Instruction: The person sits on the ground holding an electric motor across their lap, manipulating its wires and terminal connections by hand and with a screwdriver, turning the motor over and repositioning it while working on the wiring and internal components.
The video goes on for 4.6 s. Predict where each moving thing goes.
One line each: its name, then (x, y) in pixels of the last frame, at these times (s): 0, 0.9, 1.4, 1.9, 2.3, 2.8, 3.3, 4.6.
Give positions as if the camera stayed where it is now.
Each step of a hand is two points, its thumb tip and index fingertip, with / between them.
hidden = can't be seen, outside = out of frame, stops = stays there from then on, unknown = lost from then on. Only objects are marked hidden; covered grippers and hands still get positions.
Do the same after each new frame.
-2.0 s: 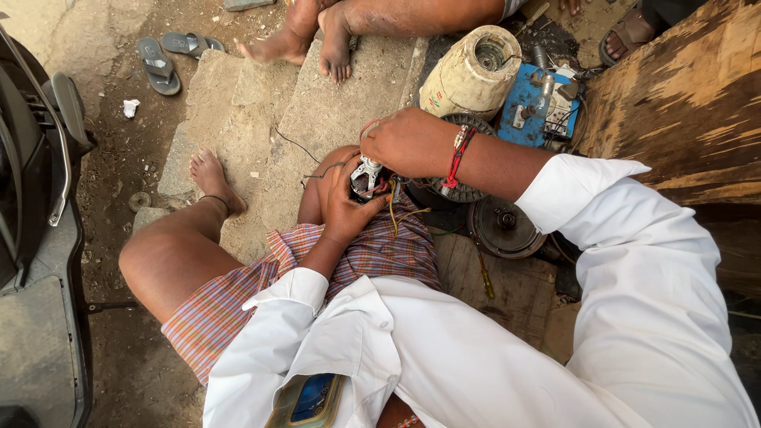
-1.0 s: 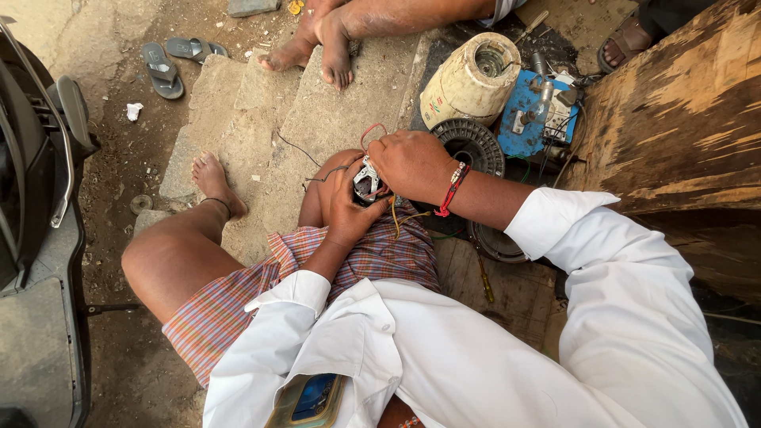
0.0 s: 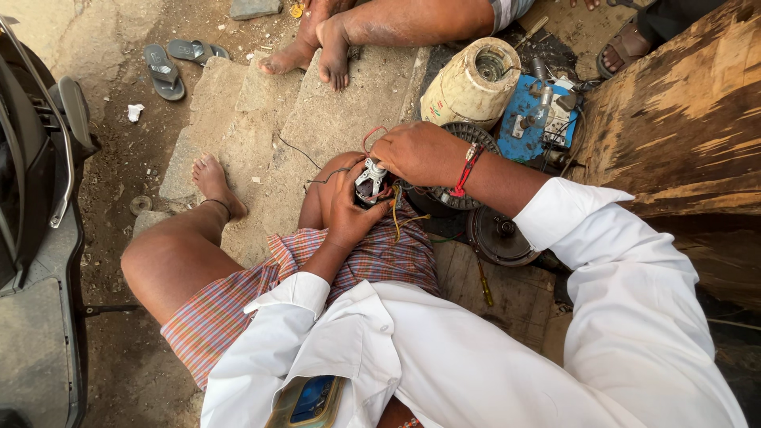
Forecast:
electric motor with wires: (373, 183) (370, 181) (371, 180) (342, 167) (322, 160) (313, 156) (296, 151) (298, 146)
left hand: (391, 203)/(368, 158) (389, 201)/(367, 158) (391, 201)/(367, 157) (351, 168)/(321, 145) (312, 159)/(296, 144) (297, 165)/(288, 147) (272, 164)/(268, 141) (270, 158)/(274, 132)
right hand: (380, 166)/(384, 156) (380, 164)/(375, 156) (378, 167)/(385, 152) (410, 133)/(404, 117) (398, 164)/(393, 159) (363, 181)/(369, 170) (352, 172)/(359, 169) (353, 166)/(363, 161)

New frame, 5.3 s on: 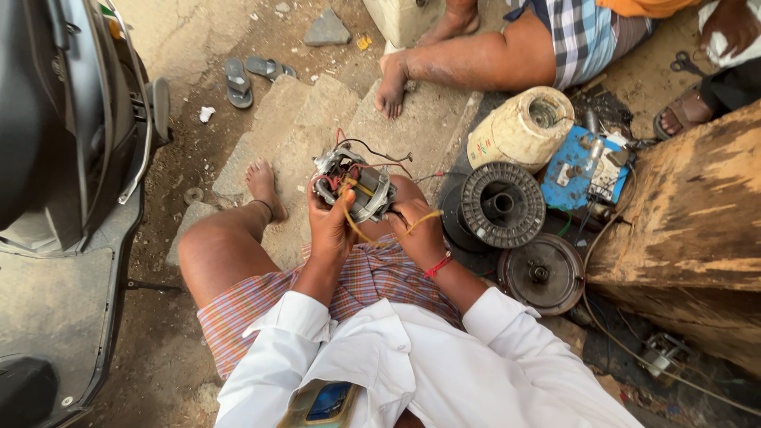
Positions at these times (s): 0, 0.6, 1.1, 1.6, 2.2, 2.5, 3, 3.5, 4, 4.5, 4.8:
electric motor with wires: (353, 185) (384, 196) (391, 198) (396, 202) (398, 206) (397, 206) (396, 204) (392, 211) (386, 209) (390, 209) (381, 206)
left hand: (351, 191)/(329, 168) (397, 210)/(365, 175) (409, 218)/(378, 177) (414, 224)/(389, 181) (415, 229)/(396, 184) (415, 230)/(396, 183) (413, 230)/(394, 184) (407, 233)/(388, 191) (400, 230)/(382, 190) (399, 233)/(381, 188) (393, 228)/(369, 185)
right hand: (386, 213)/(391, 209) (397, 218)/(398, 199) (462, 189)/(457, 184) (413, 191)/(409, 177) (410, 194)/(410, 186) (407, 192)/(412, 188) (406, 194)/(412, 187) (401, 200)/(405, 194) (399, 196)/(405, 192) (529, 213)/(531, 208) (544, 299)/(547, 304)

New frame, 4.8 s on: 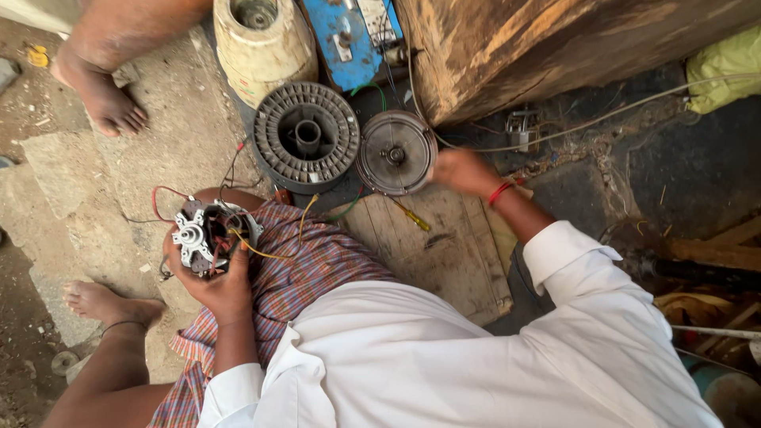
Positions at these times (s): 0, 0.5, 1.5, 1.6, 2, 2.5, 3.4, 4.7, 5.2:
electric motor with wires: (212, 238) (225, 230) (226, 217) (225, 216) (228, 214) (227, 215) (218, 214) (233, 210) (233, 209)
yellow-handled screwdriver: (411, 215) (412, 219) (192, 202) (188, 203) (186, 206) (181, 214) (183, 200) (191, 197) (191, 202)
left hand: (244, 243)/(176, 234) (258, 238)/(192, 226) (261, 228)/(199, 209) (261, 228)/(198, 209) (262, 227)/(201, 209) (264, 226)/(201, 206) (258, 224)/(188, 207) (269, 220)/(206, 203) (268, 220)/(207, 201)
right hand: (419, 173)/(425, 172) (410, 225)/(417, 216) (214, 187)/(188, 185) (209, 187)/(181, 185) (206, 190)/(178, 191) (193, 208)/(177, 191) (204, 210)/(194, 167) (206, 208)/(187, 166) (208, 205)/(174, 176)

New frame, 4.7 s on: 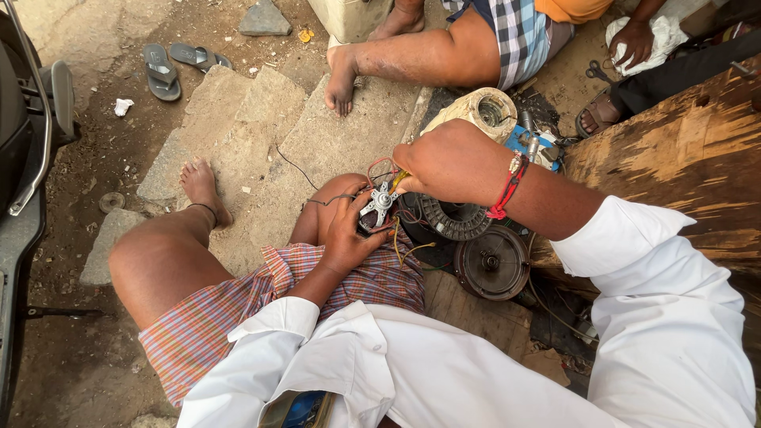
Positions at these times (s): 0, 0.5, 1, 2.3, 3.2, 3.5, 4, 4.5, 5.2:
electric motor with wires: (378, 208) (378, 207) (374, 204) (331, 189) stops
yellow-handled screwdriver: (398, 181) (399, 183) (402, 179) (451, 306) hidden hidden hidden hidden hidden
left hand: (389, 233)/(372, 190) (388, 232)/(372, 190) (385, 230)/(365, 185) (320, 184)/(313, 173) (307, 186)/(320, 169) (308, 190)/(321, 170) (304, 187)/(315, 167) (308, 189)/(312, 169) (318, 196)/(315, 173)
right hand: (402, 193)/(415, 165) (407, 193)/(409, 164) (397, 197)/(424, 171) (454, 280)/(465, 271) (382, 216)/(387, 212) (378, 214)/(384, 219) (372, 218)/(379, 205) (377, 216)/(387, 213) (377, 216)/(385, 207)

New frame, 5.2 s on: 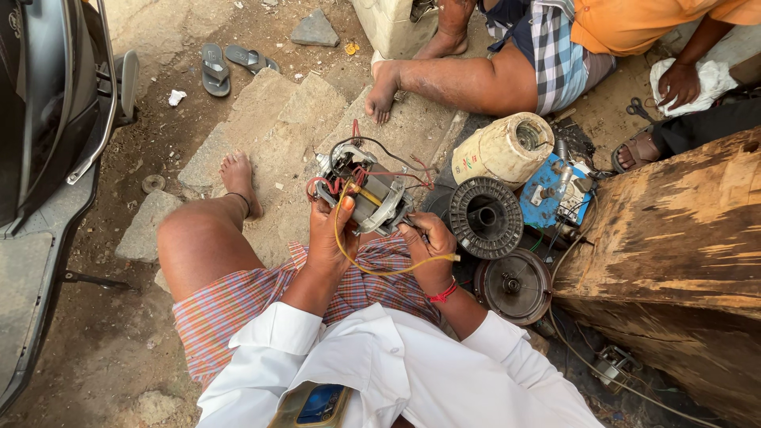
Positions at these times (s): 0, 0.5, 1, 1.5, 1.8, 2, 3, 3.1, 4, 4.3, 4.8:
electric motor with wires: (364, 193) (342, 189) (313, 195) (334, 206) (336, 204) (341, 200) (390, 214) (395, 219) (408, 245) stops
yellow-handled screwdriver: hidden hidden hidden hidden hidden hidden hidden hidden (485, 323) (477, 321) (466, 318)
left hand: (347, 200)/(346, 178) (291, 181)/(330, 163) (270, 185)/(333, 159) (276, 201)/(334, 160) (286, 199)/(338, 157) (292, 204)/(340, 159) (403, 236)/(377, 192) (406, 241)/(383, 198) (418, 268)/(405, 225) (409, 273)/(392, 230) (406, 269)/(400, 224)
right hand: (401, 227)/(410, 219) (376, 229)/(384, 221) (353, 263)/(363, 254) (348, 274)/(368, 263) (360, 263)/(377, 254) (372, 254)/(386, 247) (395, 233)/(400, 215) (396, 235)/(405, 216) (413, 261)/(415, 241) (459, 295)/(461, 286) (459, 324)/(465, 319)

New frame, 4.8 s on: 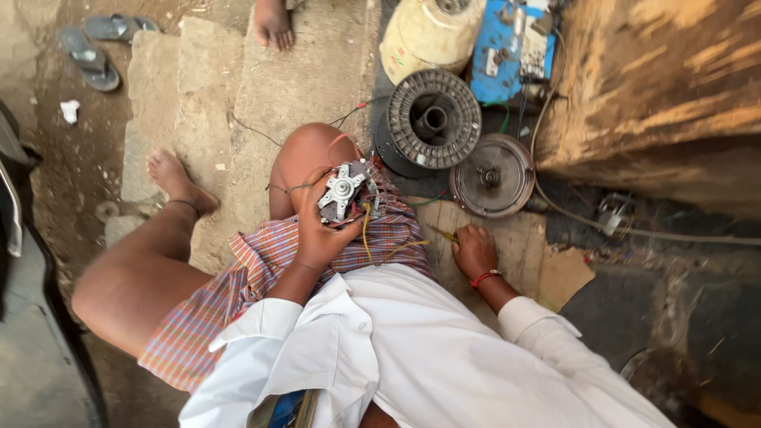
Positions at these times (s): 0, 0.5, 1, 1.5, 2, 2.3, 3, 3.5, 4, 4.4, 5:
electric motor with wires: (347, 195) (359, 188) (371, 187) (371, 187) (373, 188) (374, 187) (378, 188) (380, 189) (385, 192) (384, 189) (381, 187)
yellow-handled screwdriver: (449, 237) (461, 160) (372, 195) (357, 193) (362, 194) (360, 191) (375, 178) (377, 185) (394, 182) (390, 191) (398, 182)
left hand: (363, 219)/(334, 173) (374, 215)/(350, 168) (382, 216)/(360, 170) (384, 216)/(361, 169) (385, 216)/(363, 169) (386, 215)/(363, 167) (389, 217)/(367, 170) (389, 218)/(369, 170) (393, 220)/(375, 174) (391, 217)/(372, 170) (391, 214)/(370, 168)
right hand: (449, 239)/(454, 232) (489, 161)/(483, 146) (430, 165)/(414, 159) (418, 163)/(401, 164) (413, 175)/(399, 164) (398, 186)/(398, 156) (404, 176)/(422, 142) (407, 185)/(417, 153) (411, 187)/(418, 150) (421, 184)/(420, 161) (407, 186)/(446, 161)

